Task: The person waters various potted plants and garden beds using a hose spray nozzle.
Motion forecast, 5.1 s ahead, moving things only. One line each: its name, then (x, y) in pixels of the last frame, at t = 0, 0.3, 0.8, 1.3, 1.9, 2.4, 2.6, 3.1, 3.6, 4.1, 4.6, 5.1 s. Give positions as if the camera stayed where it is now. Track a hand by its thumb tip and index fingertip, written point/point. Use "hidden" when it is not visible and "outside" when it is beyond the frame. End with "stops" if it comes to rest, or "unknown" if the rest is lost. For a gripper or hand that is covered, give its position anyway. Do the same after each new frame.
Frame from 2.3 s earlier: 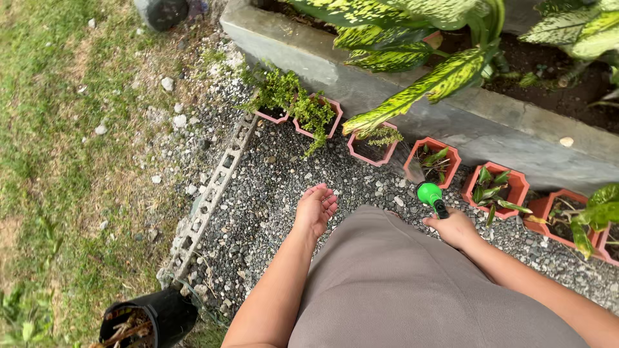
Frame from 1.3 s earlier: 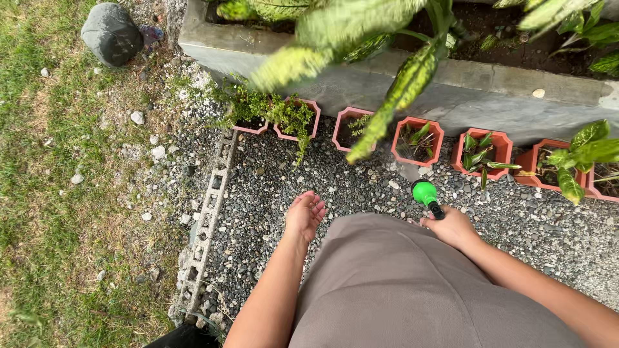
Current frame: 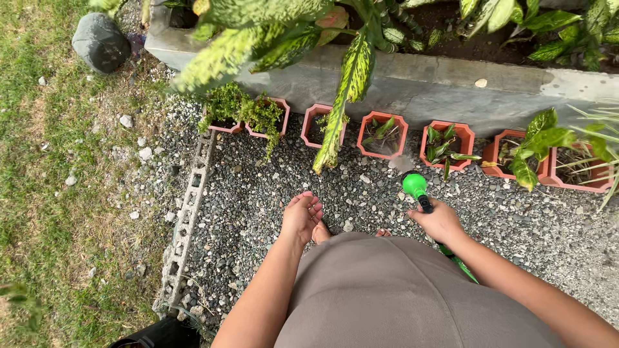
green hose spray nozzle: (417, 189) (425, 194) (422, 204) (425, 204) (424, 209) (425, 207) (419, 204) (399, 199) (397, 200) (429, 203) (445, 194) (497, 167)
left hand: (309, 197)/(310, 193) (313, 198)/(314, 194) (317, 197)/(319, 194) (318, 196)/(320, 192) (320, 195)/(322, 192) (323, 194)/(323, 190) (322, 195)/(323, 191) (311, 199)/(312, 195) (308, 199)/(309, 195) (322, 194)/(324, 190) (326, 191)/(329, 188) (327, 185)/(329, 182)
right hand: (409, 214)/(422, 216) (418, 219)/(430, 221) (416, 229)/(426, 231) (417, 229)/(429, 232) (417, 231)/(429, 229) (417, 232)/(428, 228) (413, 230)/(422, 229) (395, 225)/(408, 228) (394, 226)/(406, 227) (421, 227)/(431, 230) (432, 219)/(443, 221) (471, 190)/(481, 194)

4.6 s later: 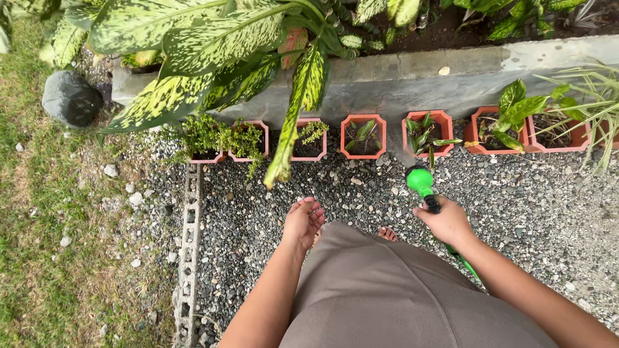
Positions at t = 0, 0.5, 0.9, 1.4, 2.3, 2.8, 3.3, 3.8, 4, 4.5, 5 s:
green hose spray nozzle: (423, 186) (461, 151) (493, 143) (561, 129) (591, 114) (608, 106) (573, 85) (592, 72) (584, 75) (556, 67) (560, 59)
left hand: (309, 202)/(311, 199) (309, 196)/(311, 193) (309, 194)/(311, 192) (346, 177)/(346, 176) (391, 139)/(389, 136) (397, 121)/(399, 118) (433, 129)/(432, 129) (449, 151)/(447, 149) (446, 150)/(443, 147) (429, 147)/(426, 145) (428, 145)/(426, 143)
right hand: (415, 212)/(427, 211) (441, 178)/(452, 180) (468, 171)/(478, 173) (531, 156)/(538, 160) (559, 138)/(571, 146) (575, 130)/(587, 139) (564, 114)/(568, 116) (582, 101)/(586, 103) (574, 104)/(576, 105) (550, 99)/(550, 100) (549, 91)/(552, 90)

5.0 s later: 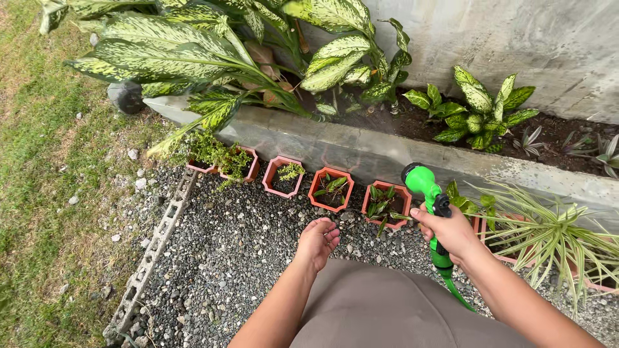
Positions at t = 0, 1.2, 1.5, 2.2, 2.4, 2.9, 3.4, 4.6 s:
green hose spray nozzle: (429, 190) (442, 230) (441, 257) (432, 266) (432, 265) (431, 267) (438, 271) (477, 303)
left hand: (328, 222)/(328, 220) (335, 227)/(334, 226) (345, 233)/(343, 231) (346, 232)/(345, 230) (344, 232)/(344, 230) (344, 232)/(343, 230) (345, 230)/(345, 229) (371, 233)/(369, 232)
right hand: (413, 214)/(421, 214) (428, 249)/(436, 252) (430, 277)/(438, 284) (421, 288)/(432, 294) (421, 287)/(432, 293) (421, 290)/(432, 294) (425, 291)/(436, 297) (456, 318)/(468, 329)

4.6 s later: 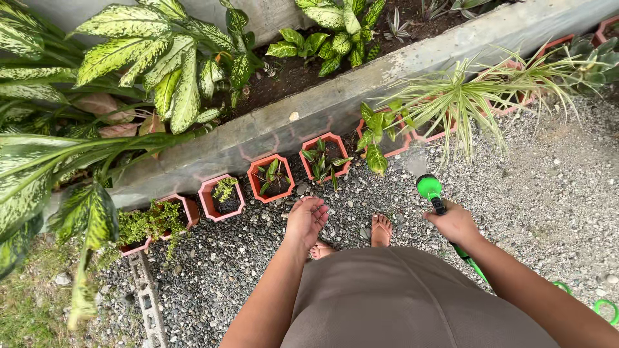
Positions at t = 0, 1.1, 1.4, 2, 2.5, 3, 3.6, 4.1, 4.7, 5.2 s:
green hose spray nozzle: (432, 191) (416, 187) (373, 193) (336, 191) (334, 171) (342, 149) (313, 133) (373, 111) (511, 82) (505, 83)
left hand: (316, 199)/(314, 199) (315, 201)/(313, 200) (309, 213)/(307, 212) (282, 242)/(281, 239) (270, 240)/(268, 238) (272, 218)/(270, 216) (262, 222)/(260, 221) (272, 205)/(272, 205) (344, 158)/(344, 157) (366, 120)/(366, 120)
right hand: (424, 215)/(438, 216) (411, 213)/(423, 211) (378, 219)/(390, 214) (348, 216)/(356, 209) (337, 198)/(344, 193) (340, 180)/(347, 175) (313, 165)/(320, 160) (365, 140)/(373, 137) (482, 115)/(493, 115) (484, 114)/(499, 118)

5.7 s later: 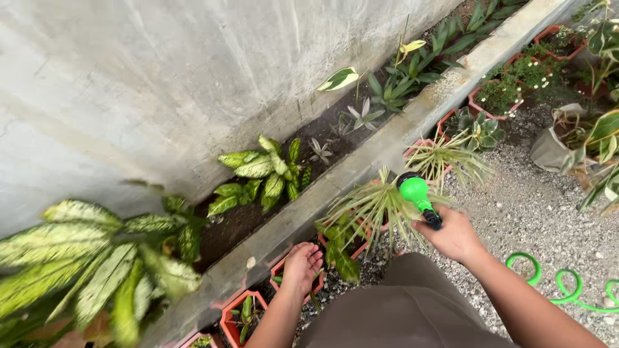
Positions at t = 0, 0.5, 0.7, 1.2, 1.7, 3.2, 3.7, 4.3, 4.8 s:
green hose spray nozzle: (419, 196) (442, 125) (445, 97) (479, 58) (491, 66) (418, 143) (384, 177) (365, 201) (358, 226)
left hand: (310, 244)/(309, 245) (335, 175)/(334, 174) (349, 123)/(346, 121) (367, 72)/(366, 64) (376, 59)/(373, 60) (319, 219)/(316, 223) (286, 289)/(287, 292) outside outside
right hand: (414, 224)/(427, 220) (439, 145)/(447, 141) (446, 115)/(452, 111) (479, 73)/(485, 70) (494, 78)/(492, 74) (425, 163)/(433, 164) (396, 201)/(398, 197) (378, 230)/(380, 224) (372, 256)/(373, 248)

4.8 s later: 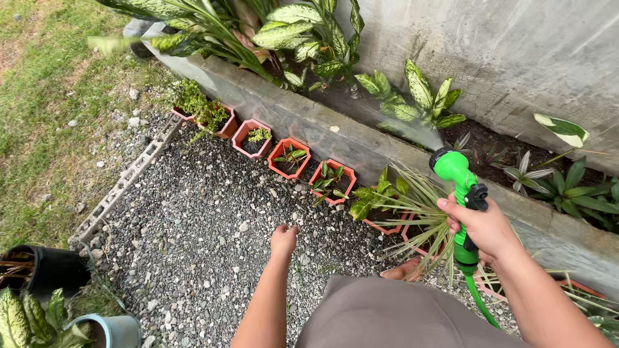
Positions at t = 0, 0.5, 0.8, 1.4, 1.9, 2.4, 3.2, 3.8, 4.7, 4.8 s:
green hose spray nozzle: (463, 180) (468, 193) (453, 178) (489, 160) (464, 166) (384, 151) (333, 111) (289, 135) (173, 169) (180, 172)
left hand: (296, 227)/(284, 225) (304, 224)/(296, 222) (315, 219)/(308, 216) (324, 212)/(319, 211) (342, 202)/(338, 201) (325, 188)/(323, 186) (275, 194)/(275, 188) (283, 218)/(279, 155) (158, 241)/(158, 191) (148, 243)/(154, 196)
right hand: (442, 204)/(449, 205) (446, 213)/(452, 215) (431, 203)/(437, 204) (465, 179)/(473, 180) (444, 183)/(450, 184) (366, 174)/(370, 175) (317, 130)/(322, 133) (277, 166)/(283, 164) (168, 201)/(176, 198) (174, 203)/(182, 201)

